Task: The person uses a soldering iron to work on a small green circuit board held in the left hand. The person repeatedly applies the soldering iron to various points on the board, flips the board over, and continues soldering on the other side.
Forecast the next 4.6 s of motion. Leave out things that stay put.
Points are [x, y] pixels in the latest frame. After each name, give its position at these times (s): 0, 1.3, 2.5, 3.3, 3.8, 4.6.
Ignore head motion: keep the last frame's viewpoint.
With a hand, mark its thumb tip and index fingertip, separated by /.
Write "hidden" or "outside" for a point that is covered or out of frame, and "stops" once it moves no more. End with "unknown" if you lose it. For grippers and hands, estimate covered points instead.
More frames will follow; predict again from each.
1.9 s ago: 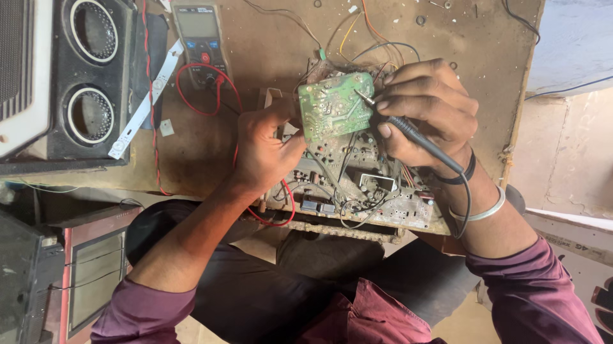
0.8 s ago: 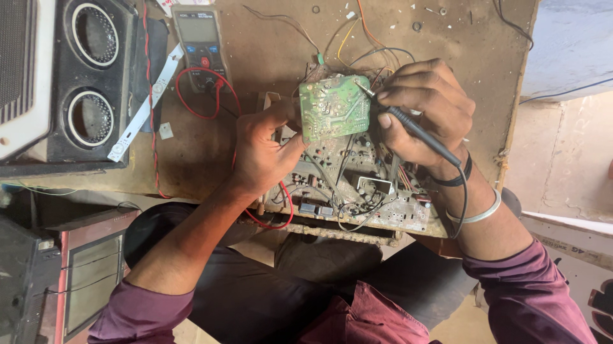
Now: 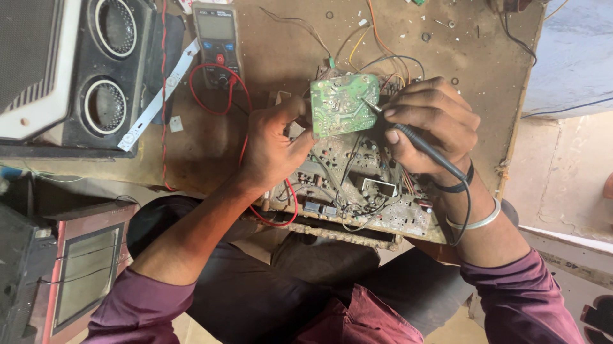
black pen-shaped soldering iron / probe: [419, 141] [409, 152] [434, 124] [430, 122] [436, 121] [449, 123]
right hand: [385, 126]/[394, 115] [378, 132]/[379, 122] [396, 122]/[394, 108] [390, 117]/[388, 103] [392, 112]/[393, 96] [415, 112]/[411, 105]

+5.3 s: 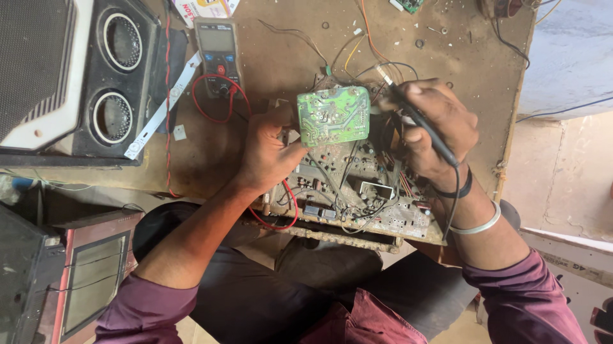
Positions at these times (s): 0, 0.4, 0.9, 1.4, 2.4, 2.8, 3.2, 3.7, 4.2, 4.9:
small green circuit board: [333, 116] [340, 123] [351, 103] [351, 104] [349, 118] [346, 119] [344, 122] [342, 117] [341, 117] [348, 128]
black pen-shaped soldering iron / probe: [423, 121] [400, 115] [411, 108] [409, 108] [463, 72] [454, 110] [450, 117] [422, 148] [420, 146] [432, 164]
left hand: [318, 136]/[320, 119] [320, 140]/[325, 125] [327, 132]/[331, 128] [339, 139]/[327, 110] [341, 145]/[336, 123] [341, 147]/[334, 132] [339, 147]/[337, 135] [338, 144]/[336, 128] [337, 144]/[337, 129] [340, 153]/[334, 136]
right hand: [410, 132]/[409, 91] [353, 155]/[371, 101] [358, 141]/[388, 80] [358, 143]/[386, 81] [487, 112]/[462, 37] [425, 118]/[413, 97] [419, 120]/[411, 106] [382, 132]/[388, 124] [383, 127]/[390, 119] [390, 142]/[395, 141]

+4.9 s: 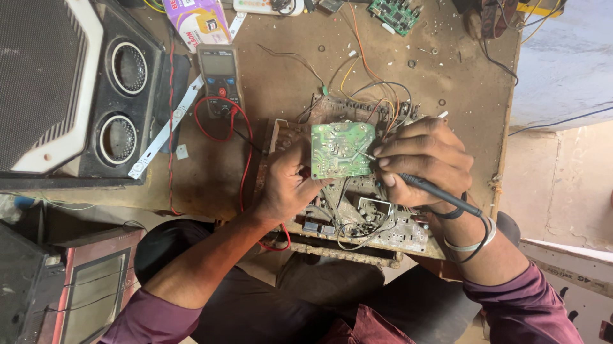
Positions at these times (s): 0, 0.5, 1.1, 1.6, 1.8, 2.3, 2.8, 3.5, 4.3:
black pen-shaped soldering iron / probe: [421, 184] [413, 181] [410, 187] [411, 187] [412, 187] [419, 175] [420, 172] [418, 177] [423, 173]
left hand: [336, 174]/[330, 158] [338, 172]/[331, 152] [338, 170]/[331, 149] [338, 171]/[332, 149] [339, 172]/[334, 151] [339, 171]/[330, 145] [337, 170]/[330, 150] stops

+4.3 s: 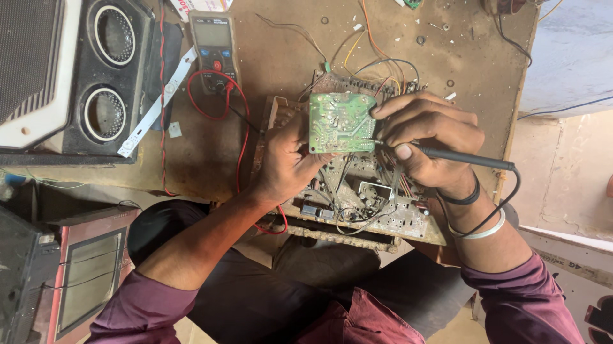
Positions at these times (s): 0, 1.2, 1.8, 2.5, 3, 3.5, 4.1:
small green circuit board: [342, 123] [354, 141] [352, 124] [350, 118] [349, 117] [339, 91] [350, 98]
black pen-shaped soldering iron / probe: [443, 154] [462, 129] [434, 163] [408, 162] [405, 164] [426, 130] [424, 108]
red multimeter probe: hidden [309, 159] hidden hidden hidden hidden [326, 179]
left hand: [338, 149]/[334, 125] [342, 160]/[335, 143] [344, 150]/[339, 133] [344, 146]/[337, 121] [344, 144]/[335, 121] [327, 125]/[324, 101] [339, 139]/[342, 118]
right hand: [394, 143]/[396, 139] [437, 126]/[427, 127] [396, 152]/[393, 148] [369, 156]/[369, 151] [367, 154]/[369, 152] [379, 120]/[389, 86] [374, 118]/[386, 61]

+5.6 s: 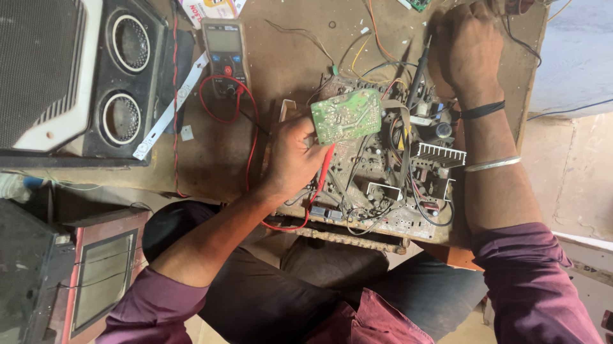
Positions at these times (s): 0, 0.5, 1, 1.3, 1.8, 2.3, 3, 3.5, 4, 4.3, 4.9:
small green circuit board: [347, 116] [343, 102] [334, 100] [335, 99] [334, 96] [331, 103] [331, 107] [330, 107] [331, 107] [332, 108] [337, 114]
thin metal tweezers: hidden [401, 58] [374, 97] [360, 117] [356, 122] [352, 127] [349, 134] stops
left hand: [332, 137]/[339, 121] [332, 129]/[334, 114] [320, 124]/[329, 108] [319, 124]/[328, 107] [322, 122]/[328, 105] [327, 124]/[327, 105] [327, 129]/[326, 113] [331, 127]/[329, 107] [333, 127]/[329, 109] [333, 127]/[330, 111] [328, 134]/[331, 111]
right hand: [447, 29]/[449, 28] [414, 67]/[416, 36] [370, 125]/[377, 117] [362, 119]/[372, 112] [355, 127]/[367, 119] [355, 133]/[365, 124] [351, 137]/[369, 138] [350, 139]/[372, 143] [347, 143]/[367, 146] stops

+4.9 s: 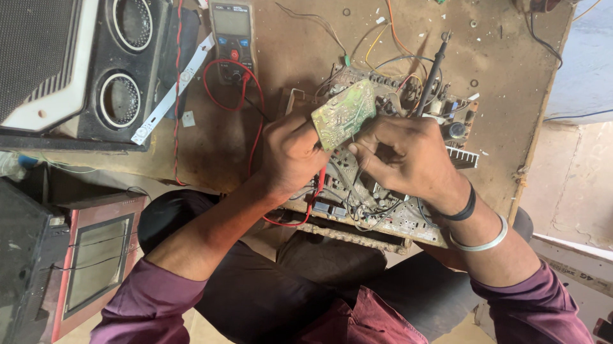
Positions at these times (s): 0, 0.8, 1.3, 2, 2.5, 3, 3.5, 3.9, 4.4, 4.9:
small green circuit board: [344, 114] [339, 119] [254, 124] [311, 87] [366, 113] [296, 99] [338, 101] [334, 106] [340, 113] [340, 118]
thin metal tweezers: [354, 139] hidden hidden hidden hidden hidden hidden [342, 134] [341, 144] [340, 144]
left hand: [333, 133]/[338, 110] [344, 129]/[358, 106] [357, 136]/[367, 118] [305, 143]/[308, 128] unknown
right hand: [354, 148]/[373, 152] [376, 154]/[378, 144] [281, 179]/[289, 172] [343, 155]/[352, 134] [350, 157]/[356, 130] [356, 171]/[367, 155] [366, 165]/[370, 140] [349, 139]/[357, 133] [350, 145]/[358, 142] [347, 148]/[358, 140]

